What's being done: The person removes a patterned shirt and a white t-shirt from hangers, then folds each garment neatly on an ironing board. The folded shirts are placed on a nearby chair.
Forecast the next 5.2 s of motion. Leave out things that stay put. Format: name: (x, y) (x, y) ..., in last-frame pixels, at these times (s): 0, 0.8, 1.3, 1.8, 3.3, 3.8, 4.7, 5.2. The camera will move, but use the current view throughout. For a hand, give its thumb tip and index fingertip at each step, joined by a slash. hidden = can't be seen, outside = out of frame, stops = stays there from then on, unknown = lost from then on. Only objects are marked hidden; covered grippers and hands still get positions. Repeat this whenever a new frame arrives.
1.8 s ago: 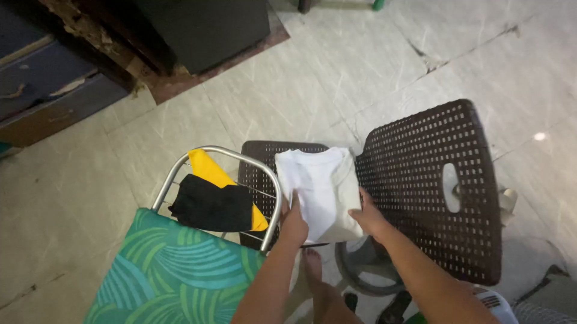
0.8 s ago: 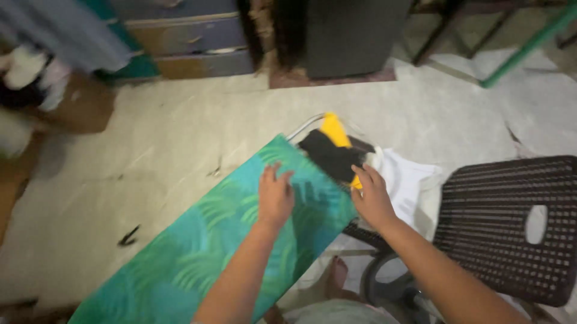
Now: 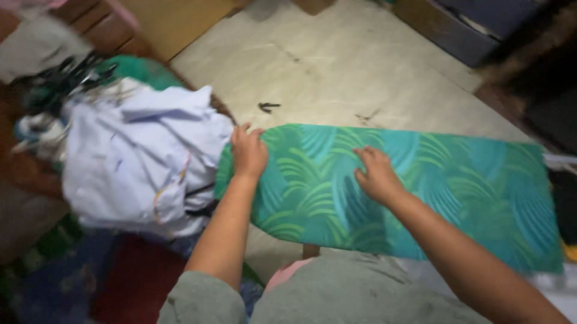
pale lavender shirts on hangers: (144, 160) (144, 160) (144, 160) (165, 170) (147, 163) (140, 162) (144, 164) (142, 158)
left hand: (260, 142)/(261, 130) (201, 232)/(199, 227) (178, 225)/(166, 224) (152, 221)/(149, 233) (82, 200)/(99, 194) (144, 221)/(151, 214) (137, 195)/(149, 191) (144, 186)/(138, 181)
right hand: (356, 172)/(356, 150) (298, 203)/(285, 184) (269, 205)/(257, 188) (211, 211)/(198, 199) (160, 213)/(135, 195) (154, 182)/(134, 175) (184, 198)/(152, 188) (161, 168)/(160, 157)

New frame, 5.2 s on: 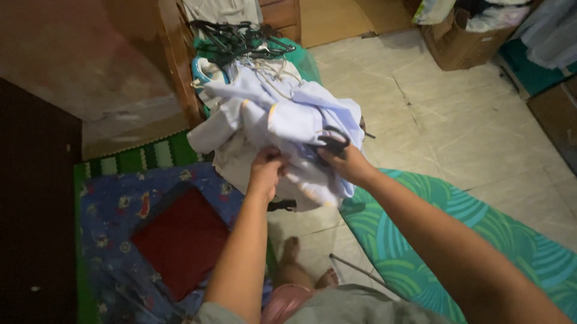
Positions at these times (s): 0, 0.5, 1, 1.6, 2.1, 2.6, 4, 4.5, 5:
pale lavender shirts on hangers: (284, 131) (266, 98) (247, 74) (173, 13) (199, 53) (218, 58) (187, 41) stops
leaf-patterned shirt: (239, 167) (239, 167) (239, 167) (239, 167) (239, 167) (239, 167) (293, 136) (283, 102) (267, 84)
black plastic hanger: hidden hidden (247, 156) (247, 156) (247, 156) (247, 156) (284, 175) (312, 90) (321, 37)
left hand: (286, 157)/(280, 150) (294, 130)/(278, 99) (212, 29)/(201, 17) outside (136, 31)/(111, 26) (207, 51)/(188, 37) (274, 185)/(289, 171) (272, 109)/(282, 108) (271, 70)/(273, 70)
right hand: (320, 153)/(319, 142) (291, 97)/(291, 85) (269, 71)/(267, 64) (296, 102)/(300, 106) (297, 135)/(303, 133) (286, 138)/(292, 135) (319, 187)/(320, 187) (350, 119)/(342, 127) (363, 84)/(363, 87)

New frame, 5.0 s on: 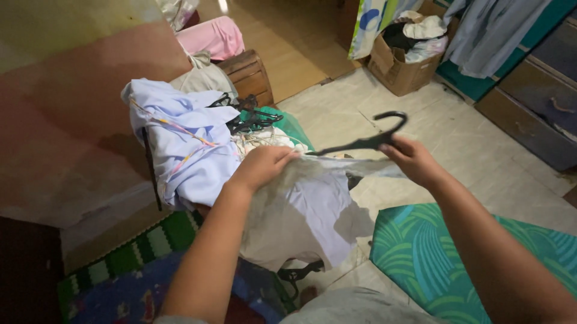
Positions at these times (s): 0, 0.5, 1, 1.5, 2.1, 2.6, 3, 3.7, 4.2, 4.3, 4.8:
leaf-patterned shirt: (293, 171) (320, 173) (301, 178) (295, 187) (295, 183) (292, 181) (294, 178) (313, 179) (407, 179) (432, 191) outside
black plastic hanger: (371, 142) (409, 116) (429, 116) (331, 178) (299, 144) (235, 111) (232, 117) (241, 121) stops
left hand: (299, 161)/(298, 158) (287, 192)/(301, 182) (339, 187)/(339, 186) (332, 185)/(334, 182) (287, 173)/(280, 168) (235, 128)/(218, 123) (247, 147)/(240, 147) (309, 171)/(305, 158) (399, 138)/(370, 111) (422, 140)/(385, 113) outside/(571, 239)
right hand: (382, 150)/(379, 151) (419, 135)/(406, 139) (423, 131)/(402, 133) (343, 175)/(334, 177) (322, 165)/(319, 170) (300, 210)/(309, 182) (313, 198)/(312, 180) (329, 188)/(324, 164) (469, 191)/(425, 169) (474, 203)/(446, 188) outside

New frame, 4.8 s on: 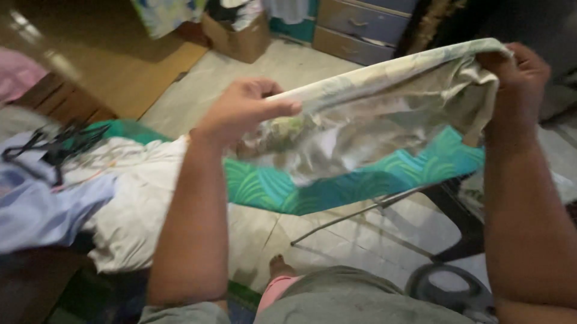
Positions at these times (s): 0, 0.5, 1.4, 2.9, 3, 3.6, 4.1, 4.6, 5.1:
leaf-patterned shirt: (370, 112) (353, 136) (344, 144) (396, 108) (399, 114) (408, 109) (426, 92) (424, 95) (437, 104)
left hand: (296, 109)/(288, 108) (308, 76)/(301, 46) (390, 148)/(389, 147) (402, 91)/(403, 93) (391, 124)/(387, 121) (407, 89)/(410, 89) (378, 71)/(376, 70) (440, 38)/(437, 42) (362, 135)/(354, 138)
right hand: (488, 56)/(482, 71) (415, 100)/(430, 88) (412, 125)/(402, 131) (412, 101)/(399, 98) (417, 93)/(400, 96) (430, 67)/(407, 77) (442, 60)/(419, 65) (423, 79)/(432, 54) (555, 25)/(537, 30)

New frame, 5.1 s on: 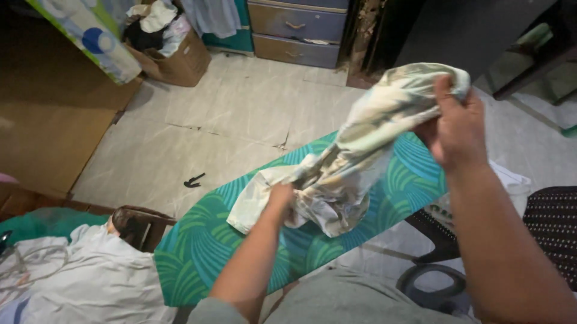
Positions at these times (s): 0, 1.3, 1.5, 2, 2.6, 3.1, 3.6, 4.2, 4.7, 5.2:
leaf-patterned shirt: (347, 162) (307, 193) (304, 190) (306, 181) (305, 183) (319, 115) (270, 210) (282, 216) (284, 219) (265, 208)
left hand: (293, 181)/(288, 183) (271, 167)/(280, 165) (287, 155)/(292, 153) (289, 146)/(299, 144) (280, 145)/(288, 138) (296, 178)/(303, 171) (316, 226)/(326, 228) (222, 224)/(200, 213) (217, 236)/(208, 235) (316, 192)/(304, 179)
right hand: (441, 79)/(427, 79) (329, 149)/(331, 152) (309, 183)/(312, 178) (323, 141)/(324, 138) (321, 161)/(314, 158) (293, 64)/(302, 25) (315, 200)/(314, 221) (330, 250)/(323, 243) (351, 189)/(356, 173) (327, 143)/(321, 141)

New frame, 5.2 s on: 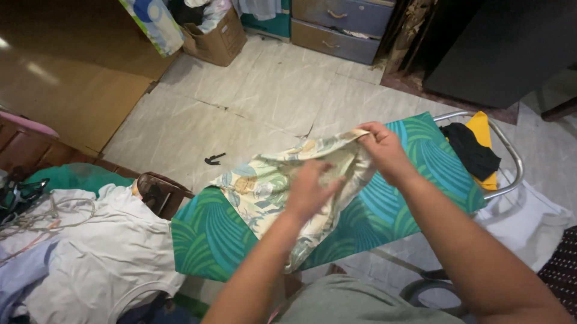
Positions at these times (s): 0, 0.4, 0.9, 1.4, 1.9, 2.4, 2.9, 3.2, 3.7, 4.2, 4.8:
leaf-patterned shirt: (288, 189) (304, 183) (306, 130) (283, 61) (267, 60) (274, 67) (280, 88) (361, 158) (348, 188) (341, 187) (336, 197)
left hand: (343, 181)/(331, 167) (317, 186)/(312, 177) (175, 149)/(169, 144) outside (102, 4)/(116, 7) (113, 19)/(130, 18) (123, 6)/(136, 7) (448, 251)/(439, 244) (275, 196)/(276, 193) (274, 216)/(270, 215) (270, 245)/(267, 244)
right hand: (361, 133)/(355, 130) (367, 129)/(358, 125) (434, 86)/(425, 74) outside outside outside outside (409, 82)/(402, 79) (416, 262)/(414, 255) (311, 232)/(307, 229) (282, 232)/(285, 226)

